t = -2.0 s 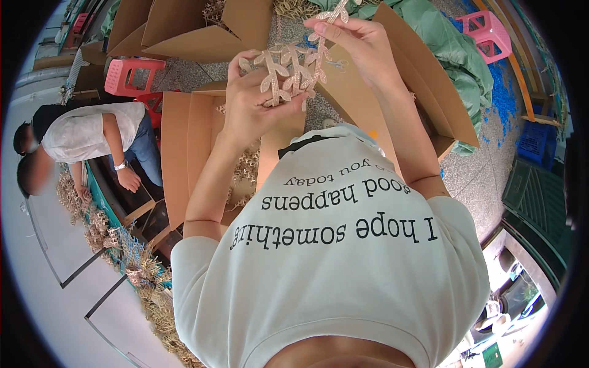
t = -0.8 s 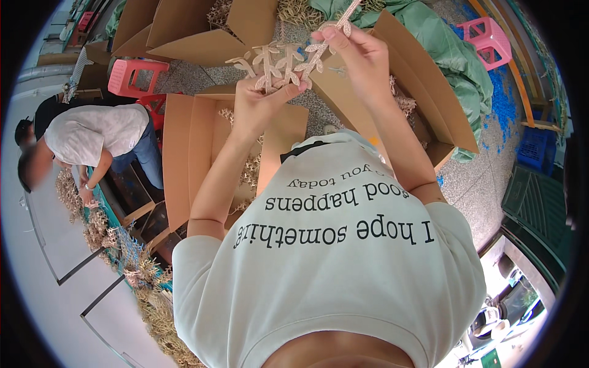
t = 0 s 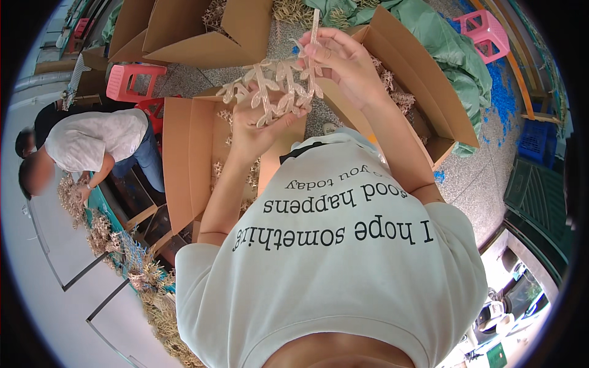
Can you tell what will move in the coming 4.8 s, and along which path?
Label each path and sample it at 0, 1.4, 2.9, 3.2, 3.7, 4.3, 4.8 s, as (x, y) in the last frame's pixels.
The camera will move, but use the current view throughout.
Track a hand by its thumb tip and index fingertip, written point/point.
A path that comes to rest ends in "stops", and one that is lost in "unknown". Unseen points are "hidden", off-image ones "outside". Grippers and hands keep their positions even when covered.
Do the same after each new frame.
champagne leaf-pattern spiral strip: (279, 87) (297, 106) (226, 136) (227, 131) (229, 123) stops
champagne leaf-pattern spiral strip: hidden hidden (232, 144) (232, 144) (234, 142) (232, 136) (220, 117)
left hand: (298, 119)/(298, 108) (318, 123)/(317, 118) (253, 181)/(256, 178) (259, 150)/(259, 148) (231, 141)/(229, 145) (232, 140)/(229, 137) (253, 152)/(253, 150)
right hand: (312, 47)/(304, 42) (311, 66)/(306, 60) (215, 128)/(219, 120) (246, 126)/(241, 118) (242, 129)/(235, 124) (231, 138)/(223, 133) (220, 112)/(226, 109)

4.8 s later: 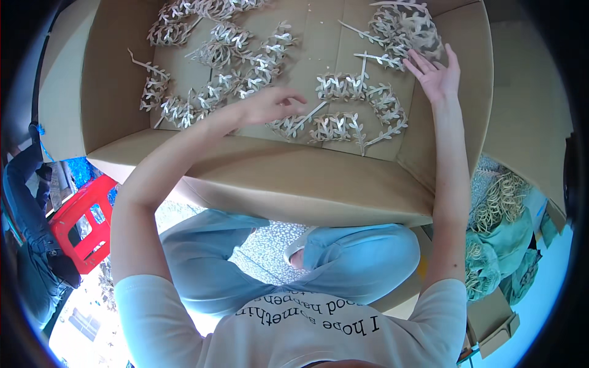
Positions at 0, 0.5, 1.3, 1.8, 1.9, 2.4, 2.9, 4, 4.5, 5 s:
champagne leaf-pattern spiral strip: (412, 29) (381, 21) stops
champagne leaf-pattern spiral strip with backing: (342, 87) (342, 87) (345, 87) (342, 88) (335, 89) (337, 82) (327, 77) (300, 116) (294, 115) (279, 69)
champagne leaf-pattern spiral strip: (267, 60) (276, 54) (262, 84) stops
left hand: (303, 110)/(305, 100) (286, 36)/(284, 23) (300, 111)/(306, 98) (297, 175)/(309, 158) (292, 166)/(301, 148) (280, 139)/(284, 121) (290, 106)/(285, 91) (293, 85)/(298, 91) (289, 90)/(298, 99) (240, 52)/(249, 66)
right hand: (439, 44)/(425, 51) (411, 41)/(405, 37) (360, 76)/(360, 72) (358, 91)/(354, 64) (352, 101)/(345, 78) (357, 65)/(352, 54) (346, 65)/(340, 59) (312, 95)/(311, 85) (301, 103)/(300, 95) (291, 116)/(289, 104)

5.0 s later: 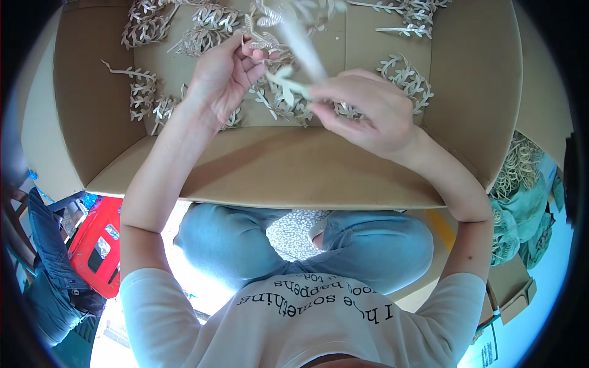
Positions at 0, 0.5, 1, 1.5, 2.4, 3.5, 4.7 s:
champagne leaf-pattern spiral strip with backing: (285, 46) (302, 33) (298, 69) (304, 101) outside (316, 31) (315, 63)
left hand: (236, 33)/(250, 48) (260, 36)/(278, 48) (179, 31)/(187, 27) (125, 74)/(126, 70) (173, 14)/(187, 12) (277, 14)/(293, 6) (290, 29)/(309, 12)
right hand: (318, 108)/(317, 95) (290, 91)/(276, 77) (519, 123)/(511, 112) (525, 171)/(524, 164) unknown

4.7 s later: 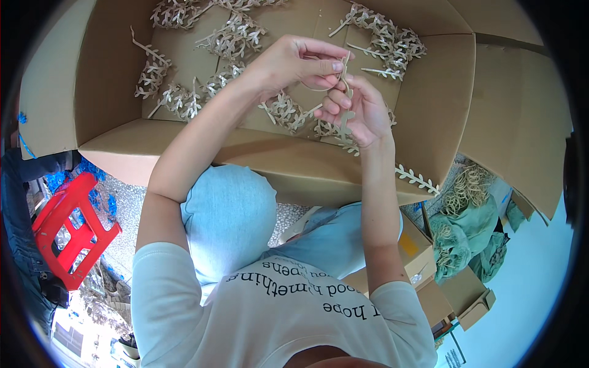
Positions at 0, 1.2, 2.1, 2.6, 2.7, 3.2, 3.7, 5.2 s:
champagne leaf-pattern spiral strip with backing: (342, 87) (341, 110) (324, 90) (330, 95) (327, 88) (341, 95) (343, 97) (350, 101)
left hand: (339, 65)/(346, 56) (361, 87)/(353, 82) (348, 47)/(345, 61) (347, 44)/(342, 56) (347, 44)/(342, 58) (347, 49)/(338, 55) (350, 57)/(332, 54) (343, 65)/(327, 69)
right hand: (351, 75)/(337, 85) (363, 103)/(365, 98) (383, 100)/(365, 109) (378, 107)/(367, 108) (378, 108)/(367, 108) (392, 106)/(369, 106) (379, 98)/(354, 102) (402, 95)/(373, 112)

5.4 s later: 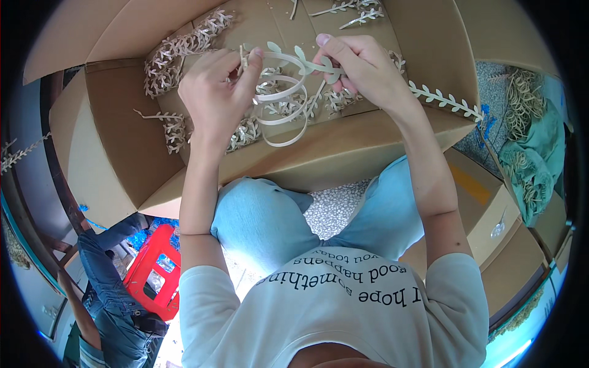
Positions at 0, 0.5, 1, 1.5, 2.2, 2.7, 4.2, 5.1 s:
champagne leaf-pattern spiral strip with backing: (285, 75) (287, 80) (284, 75) (285, 70) (305, 78) (273, 64) (286, 60) (291, 62)
left hand: (256, 54)/(239, 75) (267, 64)/(252, 67) (270, 63)/(278, 65) (256, 59)/(249, 64) (260, 77)/(265, 66) (255, 51)/(262, 53) (266, 53)/(270, 59) (267, 59)/(253, 58)
right hand: (320, 39)/(317, 69) (308, 70)/(316, 78) (315, 44)/(320, 72) (323, 51)/(324, 70) (311, 74)/(310, 77) (319, 50)/(330, 75) (312, 53)/(312, 71) (312, 62)/(310, 71)

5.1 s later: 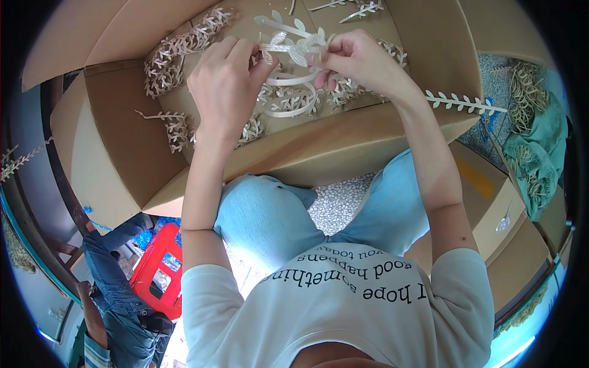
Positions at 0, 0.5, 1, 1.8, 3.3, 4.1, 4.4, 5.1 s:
champagne leaf-pattern spiral strip with backing: (293, 58) (285, 54) (267, 48) (307, 54) (304, 47) (270, 39) (282, 42) (271, 40)
left hand: (268, 56)/(253, 56) (267, 56)/(272, 58) (245, 51)/(236, 55) (260, 63)/(262, 48) (280, 56)/(276, 53) (253, 50)/(253, 49) (257, 54)/(245, 59) (265, 48)/(274, 53)
right hand: (313, 58)/(312, 67) (319, 59)/(322, 70) (309, 58)/(324, 75) (316, 64)/(319, 69) (304, 60)/(302, 60) (316, 40)/(310, 60) (311, 53)/(303, 65) (307, 40)/(315, 71)

